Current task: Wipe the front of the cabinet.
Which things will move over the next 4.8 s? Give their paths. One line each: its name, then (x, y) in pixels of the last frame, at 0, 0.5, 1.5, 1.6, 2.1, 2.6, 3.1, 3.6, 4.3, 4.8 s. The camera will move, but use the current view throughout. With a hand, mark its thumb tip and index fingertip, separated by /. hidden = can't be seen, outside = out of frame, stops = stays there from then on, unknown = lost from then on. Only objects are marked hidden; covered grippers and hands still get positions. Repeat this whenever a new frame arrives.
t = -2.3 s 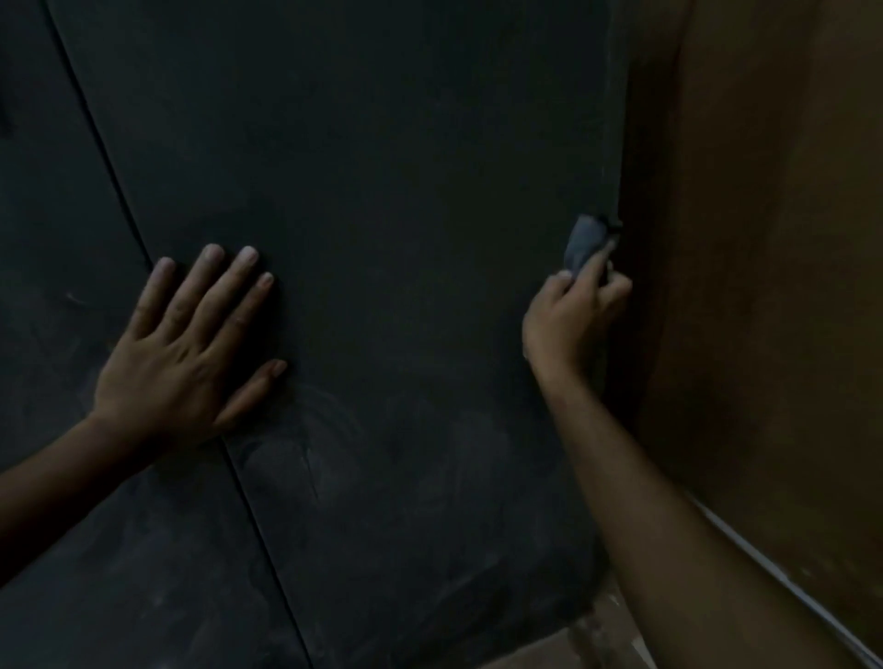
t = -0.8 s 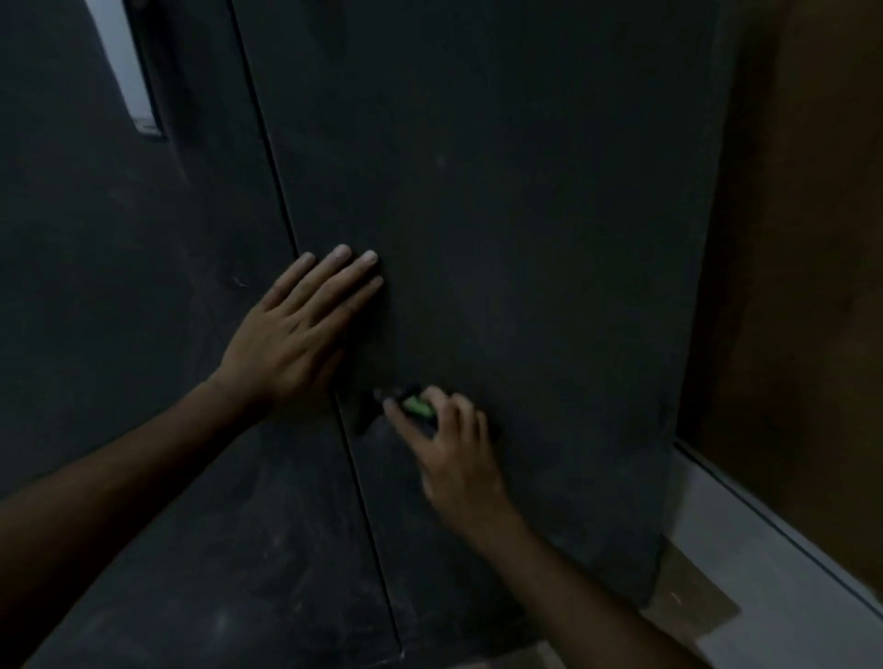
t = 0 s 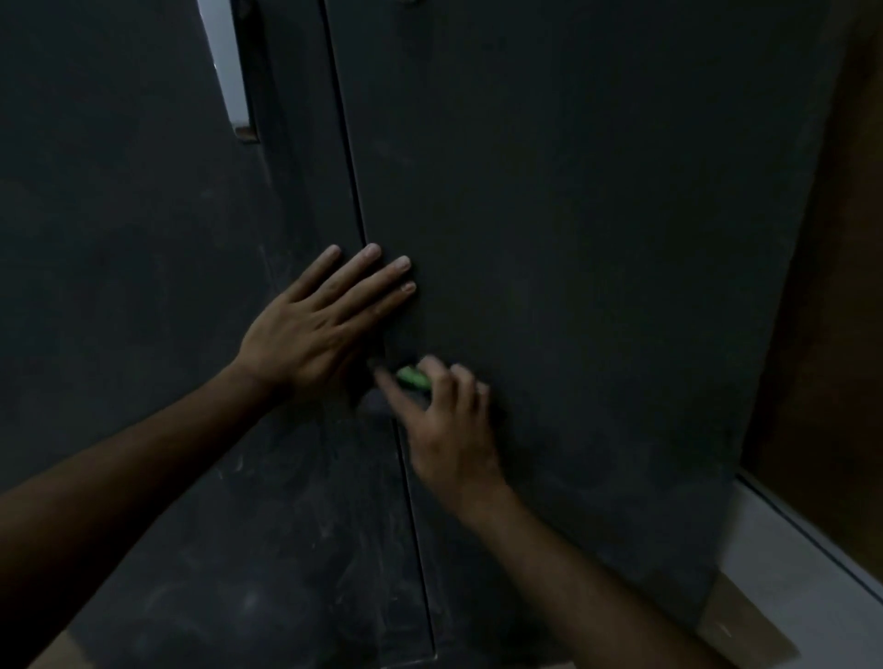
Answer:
gray and green cleaning cloth: (400, 381) (446, 481) (713, 457) (708, 464) (667, 467) (673, 561) (657, 496) (548, 518) (531, 534) (502, 506)
left hand: (369, 323)/(398, 273) (423, 361)/(433, 311) (449, 387)/(460, 335) stops
right hand: (416, 411)/(383, 369) (472, 504)/(434, 473) (702, 491)/(730, 457) (694, 495)/(723, 471) (654, 489)/(681, 477) (651, 535)/(600, 491) (646, 497)/(665, 503) (554, 552)/(553, 509) (555, 574)/(524, 512) (512, 525)/(498, 468)

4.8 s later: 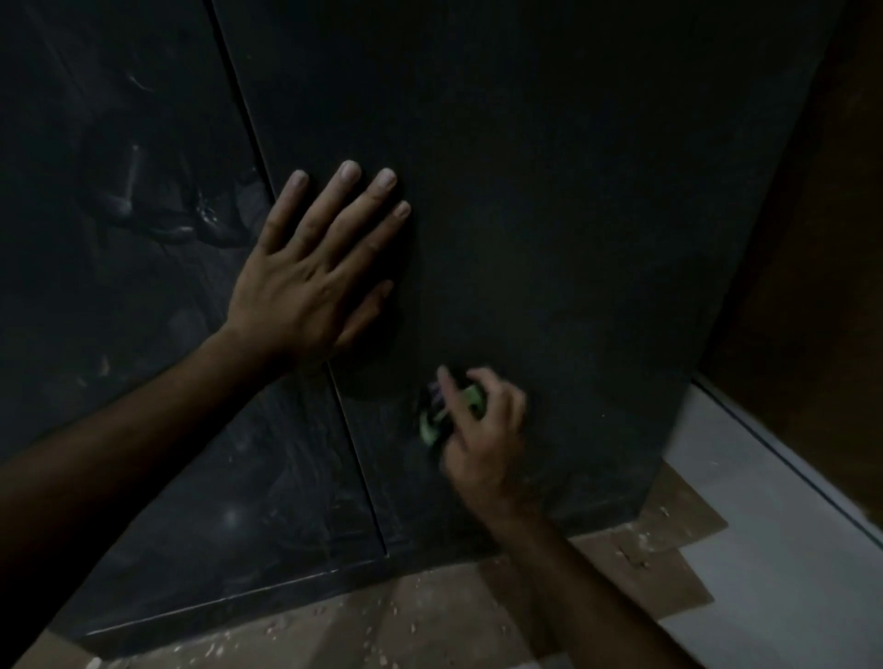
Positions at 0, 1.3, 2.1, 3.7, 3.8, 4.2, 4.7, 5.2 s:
gray and green cleaning cloth: (447, 408) (441, 420) (601, 444) (566, 529) (525, 538) (525, 534) (550, 536) (525, 527)
left hand: (383, 268)/(387, 188) (382, 380)/(398, 330) (478, 426)/(513, 380) (474, 432)/(509, 386) (475, 429)/(510, 383) (473, 431)/(511, 386) (467, 432)/(507, 387) (466, 440)/(497, 395)
right hand: (458, 427)/(443, 368) (410, 452)/(436, 439) (580, 442)/(594, 450) (526, 523)/(547, 518) (507, 538)/(525, 539) (512, 537)/(549, 517) (542, 527)/(591, 527) (519, 526)/(548, 505)

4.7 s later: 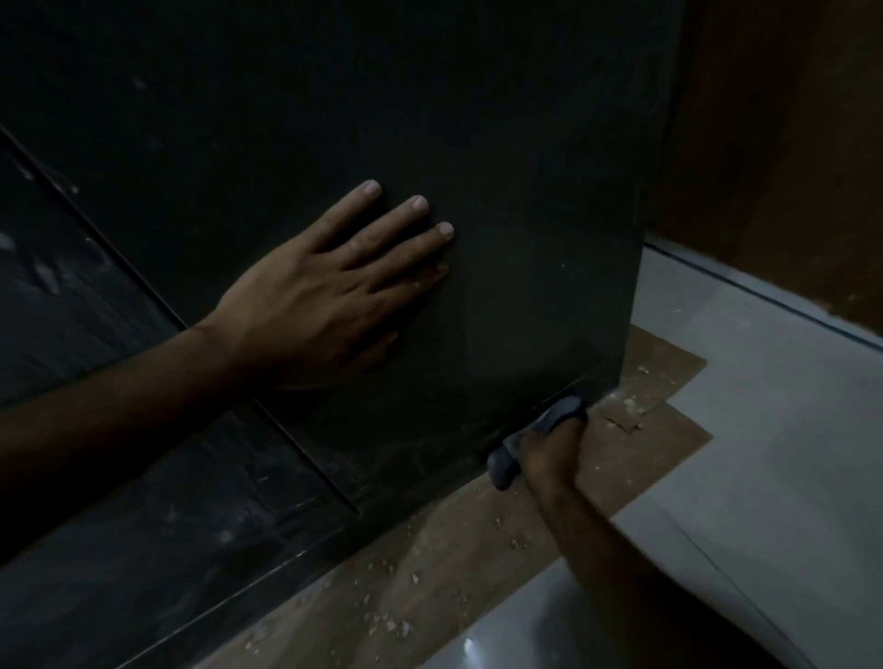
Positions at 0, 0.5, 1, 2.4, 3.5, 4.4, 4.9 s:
gray and green cleaning cloth: (537, 432) (508, 430) (498, 417) (486, 452) (314, 439) (140, 214) outside
left hand: (398, 323)/(433, 247) (396, 330)/(423, 261) (224, 297)/(210, 212) (197, 324)/(179, 220) (200, 327)/(183, 220) outside outside
right hand: (526, 426)/(577, 408) (501, 432)/(526, 399) (486, 430)/(507, 402) (472, 469)/(491, 447) (293, 476)/(303, 437) (169, 311)/(136, 242) (42, 285)/outside

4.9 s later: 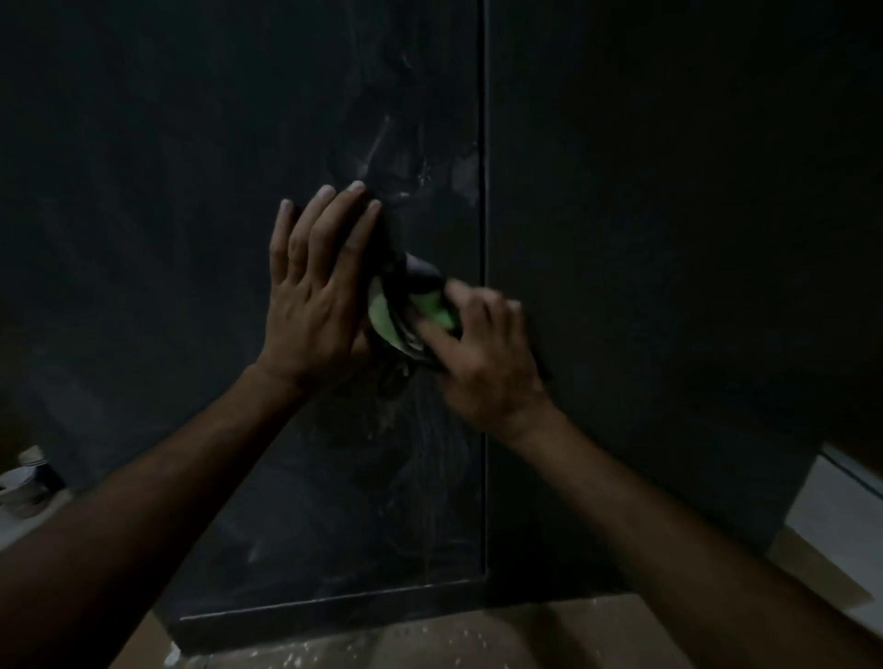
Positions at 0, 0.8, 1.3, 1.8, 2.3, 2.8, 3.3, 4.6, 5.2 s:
gray and green cleaning cloth: (411, 309) (360, 122) (397, 165) outside outside (347, 180) (365, 398) (404, 537) (435, 532)
left hand: (385, 277)/(359, 201) (266, 100)/(212, 2) (311, 69)/outside (324, 84)/outside (243, 143)/(199, 44) (268, 271)/(227, 203) (274, 277)/(226, 206) (278, 275)/(226, 204) (281, 278)/(229, 205)
right hand: (442, 345)/(422, 303) (407, 172)/(383, 132) (447, 194)/(414, 147) (449, 23)/outside outside (351, 254)/(339, 198) (398, 392)/(374, 382) (435, 546)/(420, 539) (456, 532)/(446, 517)

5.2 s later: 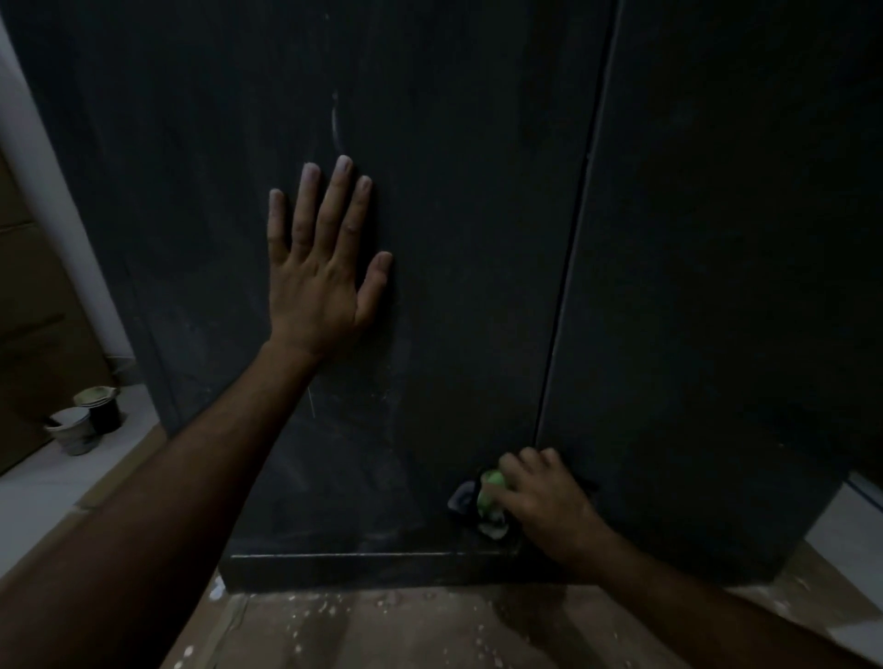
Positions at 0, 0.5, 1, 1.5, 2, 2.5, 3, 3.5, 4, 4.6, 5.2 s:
gray and green cleaning cloth: (481, 501) (440, 495) (482, 532) (420, 547) (393, 545) (362, 542) (355, 526) (394, 426) (340, 347) (202, 355) (204, 456)
left hand: (381, 247)/(349, 175) (384, 247)/(347, 175) (386, 249)/(352, 176) (386, 252)/(349, 179) (388, 254)/(353, 180) (388, 255)/(352, 180) (386, 255)/(352, 180) (382, 261)/(357, 192) (368, 347)/(350, 350) (218, 390)/(184, 378) (215, 487)/(197, 479)
right hand: (501, 502)/(491, 488) (467, 518)/(460, 462) (467, 567)/(495, 529) (425, 587)/(432, 564) (408, 575)/(415, 560) (378, 574)/(384, 553) (377, 542)/(380, 516) (414, 446)/(426, 427) (378, 370)/(365, 350) (429, 329)/(441, 294) (419, 336)/(430, 301)

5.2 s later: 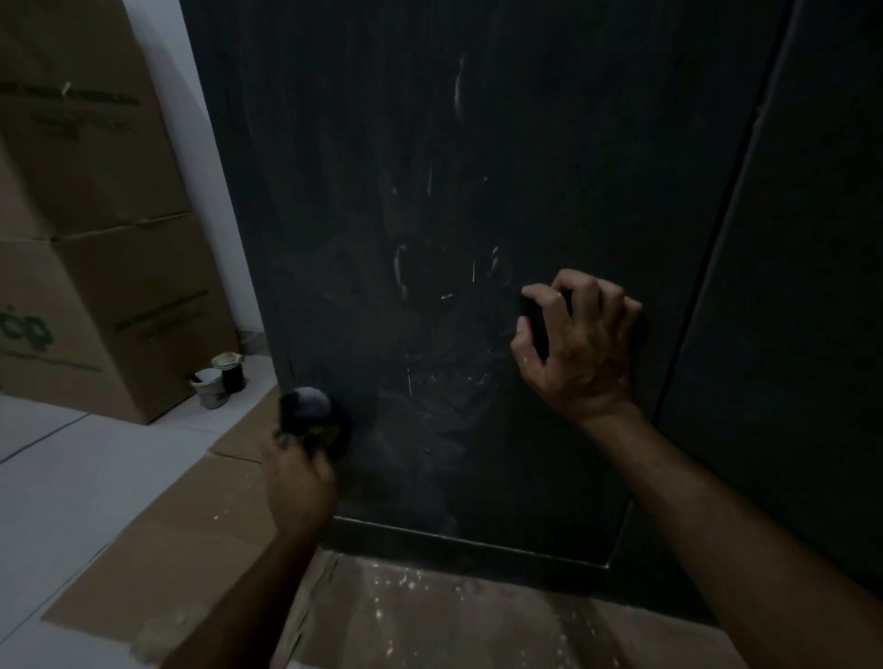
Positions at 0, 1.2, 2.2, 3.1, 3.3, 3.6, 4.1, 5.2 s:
gray and green cleaning cloth: (310, 419) (407, 530) (460, 555) (481, 495) (360, 458) (475, 453) (511, 415) (357, 235)
left hand: (318, 449)/(303, 440) (412, 541)/(381, 534) (464, 558)/(464, 546) (487, 530)/(457, 494) (375, 476)/(336, 475) (463, 484)/(443, 441) (490, 453)/(490, 406) (351, 271)/(334, 226)
right hand: (523, 319)/(538, 282) (531, 339)/(533, 291) (532, 340)/(534, 292) (528, 341)/(532, 293) (529, 343)/(533, 294) (529, 342)/(532, 294) (543, 335)/(532, 293) (563, 312)/(555, 266)

